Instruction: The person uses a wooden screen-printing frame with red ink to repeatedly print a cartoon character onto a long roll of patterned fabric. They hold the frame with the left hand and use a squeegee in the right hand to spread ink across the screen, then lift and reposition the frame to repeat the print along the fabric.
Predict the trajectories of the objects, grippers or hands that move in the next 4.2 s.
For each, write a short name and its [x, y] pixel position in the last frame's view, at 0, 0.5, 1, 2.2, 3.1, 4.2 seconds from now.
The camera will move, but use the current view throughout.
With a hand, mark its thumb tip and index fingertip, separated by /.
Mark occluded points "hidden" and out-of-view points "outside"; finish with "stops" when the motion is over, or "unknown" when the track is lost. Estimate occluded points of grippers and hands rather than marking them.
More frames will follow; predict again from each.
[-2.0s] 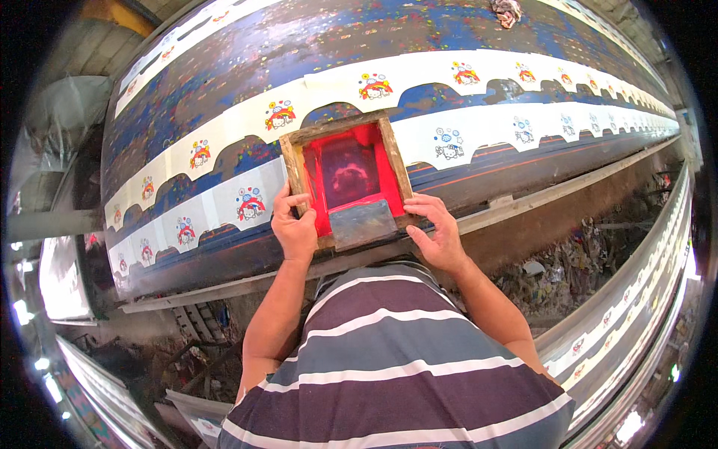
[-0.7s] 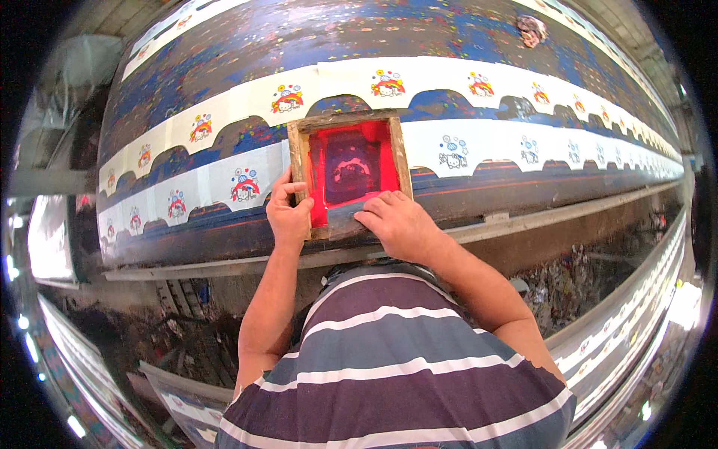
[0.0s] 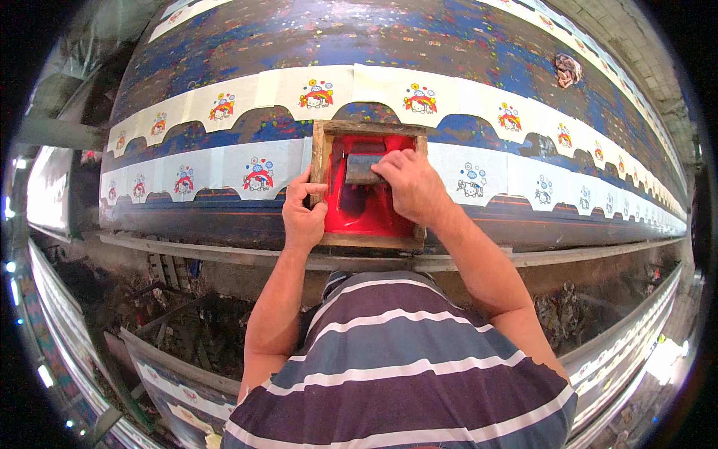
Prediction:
wooden screen-printing frame: [368, 184] [374, 181] [389, 180] [471, 189] stops
flat gray squeegee: [370, 169] [368, 227] [392, 232] [475, 234] [481, 180] [478, 236]
left hand: [319, 203]/[323, 187] [328, 199]/[331, 185] [338, 196]/[345, 184] [419, 202]/[426, 194] [422, 194]/[426, 189] [425, 200]/[429, 182]
right hand: [394, 181]/[378, 168] [386, 242]/[373, 226] [432, 241]/[440, 224] [496, 254]/[504, 240] [495, 182]/[485, 172] [477, 254]/[477, 238]

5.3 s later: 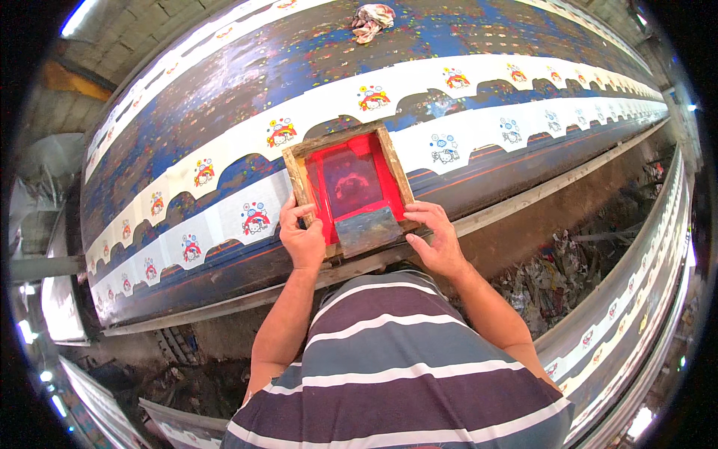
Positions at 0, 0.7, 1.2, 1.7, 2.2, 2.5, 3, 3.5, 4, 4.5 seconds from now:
wooden screen-printing frame: [350, 184] [351, 185] [359, 184] [356, 188] [354, 190] [354, 188] [356, 188] [355, 188] [325, 186] [251, 253]
flat gray squeegee: [368, 231] [367, 231] [369, 225] [355, 187] [345, 159] [357, 197] [367, 229] [366, 229] [344, 238] [282, 301]
left hand: [314, 218]/[311, 208] [315, 219]/[311, 206] [324, 209]/[321, 201] [317, 209]/[317, 205] [315, 212]/[315, 207] [316, 213]/[317, 207] [314, 212]/[317, 206] [319, 211]/[317, 201] [285, 227]/[279, 212] [233, 307]/[219, 300]
right hand: [408, 238]/[406, 216] [400, 244]/[395, 227] [393, 227]/[375, 219] [382, 178]/[364, 175] [370, 160]/[351, 154] [376, 203]/[359, 194] [384, 248]/[367, 230] [384, 239]/[378, 216] [394, 236]/[389, 210] [335, 295]/[312, 270]

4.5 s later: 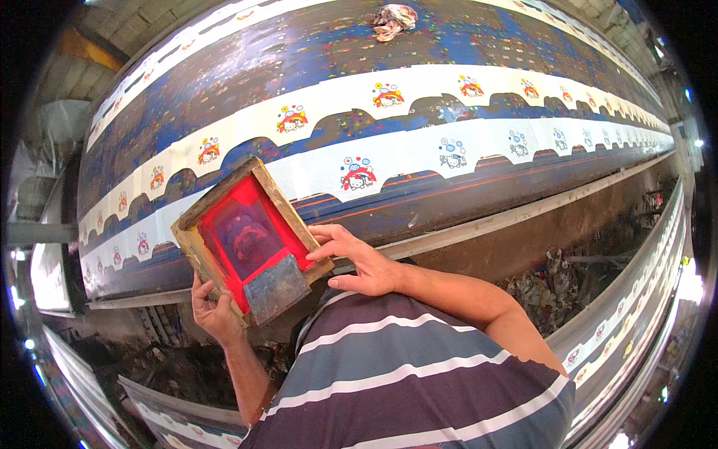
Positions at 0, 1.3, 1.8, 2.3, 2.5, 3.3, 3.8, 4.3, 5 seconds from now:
wooden screen-printing frame: [249, 237] [448, 162] [447, 164] [439, 168] [439, 168] [441, 166] [443, 168] [446, 166] [492, 152]
flat gray squeegee: [276, 288] [466, 205] [466, 205] [466, 203] [466, 202] [448, 140] [459, 174] [465, 201] [514, 189]
left hand: [224, 291]/[211, 282] [411, 192]/[413, 183] [407, 195]/[407, 186] [406, 195]/[407, 186] [404, 195]/[406, 187] [401, 182]/[394, 165] [403, 183]/[396, 162] [407, 184]/[403, 162] [457, 174]/[462, 160]
right hand: [331, 287]/[310, 260] [500, 206]/[494, 187] [502, 207]/[496, 187] [490, 216]/[492, 196] [480, 221]/[472, 206] [463, 139]/[450, 134] [467, 187]/[456, 174] [471, 222]/[464, 205] [528, 196]/[530, 178]

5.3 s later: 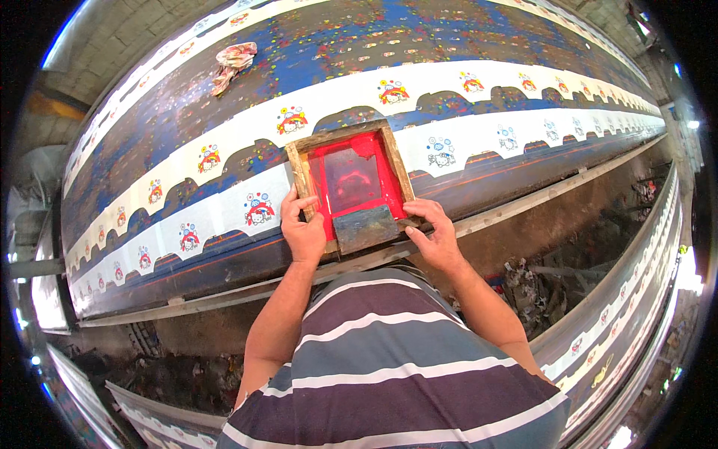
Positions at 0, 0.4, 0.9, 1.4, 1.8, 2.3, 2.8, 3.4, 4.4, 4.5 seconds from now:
wooden screen-printing frame: [350, 183] [350, 186] [349, 185] [355, 185] [355, 188] [353, 187] [356, 186] [351, 186] [364, 179] [369, 177]
flat gray squeegee: [366, 228] [365, 228] [365, 228] [361, 226] [391, 164] [370, 157] [343, 155] [364, 229] [385, 225] [391, 223]
left hand: [315, 212]/[314, 199] [312, 215]/[308, 200] [310, 216]/[305, 202] [320, 213]/[318, 203] [321, 204]/[314, 191] [323, 206]/[317, 190] [314, 206]/[309, 191] [307, 206]/[301, 190] [328, 208]/[325, 191] [333, 206]/[331, 190]
right hand: [407, 231]/[405, 209] [409, 234]/[406, 213] [408, 233]/[407, 213] [381, 235]/[370, 220] [396, 184]/[401, 164] [383, 172]/[381, 153] [366, 157]/[349, 150] [376, 238]/[362, 227] [420, 219]/[421, 196] [425, 216]/[425, 194]

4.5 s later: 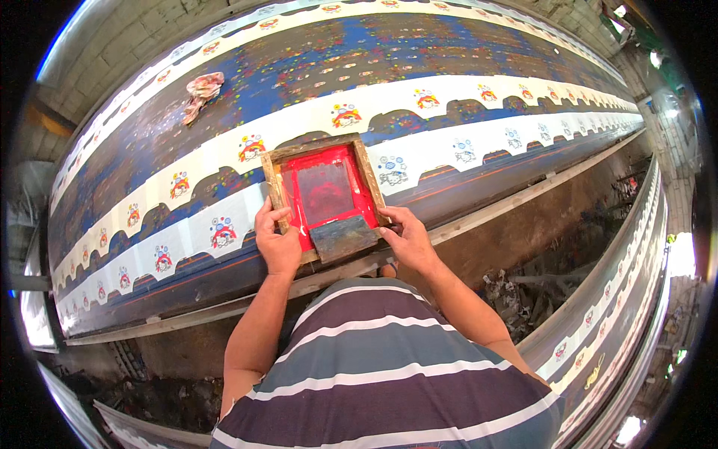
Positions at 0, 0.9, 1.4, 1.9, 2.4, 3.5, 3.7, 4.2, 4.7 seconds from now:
wooden screen-printing frame: [324, 195] [386, 176] [387, 174] [379, 178] [391, 180] [393, 181] [393, 179] [397, 173] [455, 158]
flat gray squeegee: [343, 238] [412, 211] [412, 211] [408, 208] [408, 209] [401, 192] [406, 210] [418, 212] [476, 190]
left hand: [292, 225]/[289, 209] [347, 208]/[343, 192] [344, 208]/[340, 194] [346, 208]/[345, 196] [359, 207]/[359, 199] [362, 208]/[363, 202] [362, 208]/[361, 201] [363, 205]/[364, 197] [426, 185]/[430, 177]
right hand: [380, 230]/[380, 209] [445, 211]/[440, 192] [449, 212]/[446, 197] [425, 219]/[414, 208] [424, 217]/[411, 207] [417, 202]/[402, 188] [421, 222]/[407, 208] [449, 208]/[449, 188] [499, 190]/[498, 173]

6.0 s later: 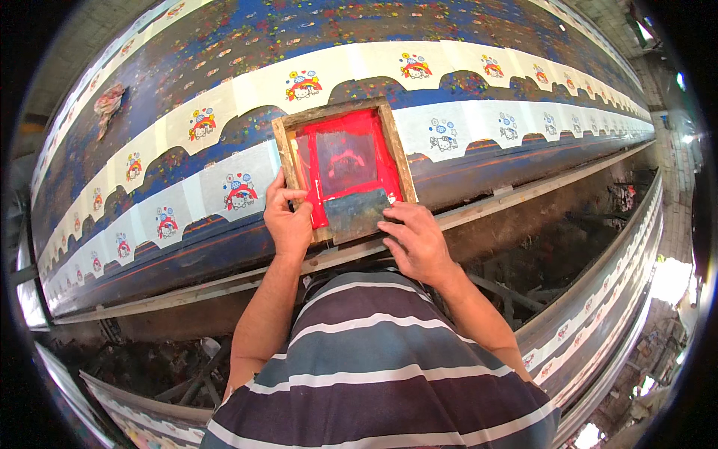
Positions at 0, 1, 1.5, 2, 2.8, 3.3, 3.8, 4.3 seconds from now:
wooden screen-printing frame: [344, 167] [340, 165] [346, 164] [342, 164] [433, 142] [435, 142] [430, 142] [426, 142]
flat gray squeegee: [359, 216] [339, 139] [349, 181] [359, 215] [455, 187] stops
left hand: [306, 200]/[304, 194] [299, 195]/[299, 191] [308, 191]/[305, 183] [303, 197]/[302, 180] [387, 170]/[391, 159] [386, 168]/[389, 155] [393, 164]/[395, 156] [388, 168]/[392, 159]
right hand: [389, 241]/[383, 225] [362, 141]/[344, 137] [373, 188]/[352, 177] [381, 226]/[373, 208] [481, 191]/[483, 173] [482, 193]/[484, 174] [482, 203]/[486, 189] [468, 198]/[461, 185]

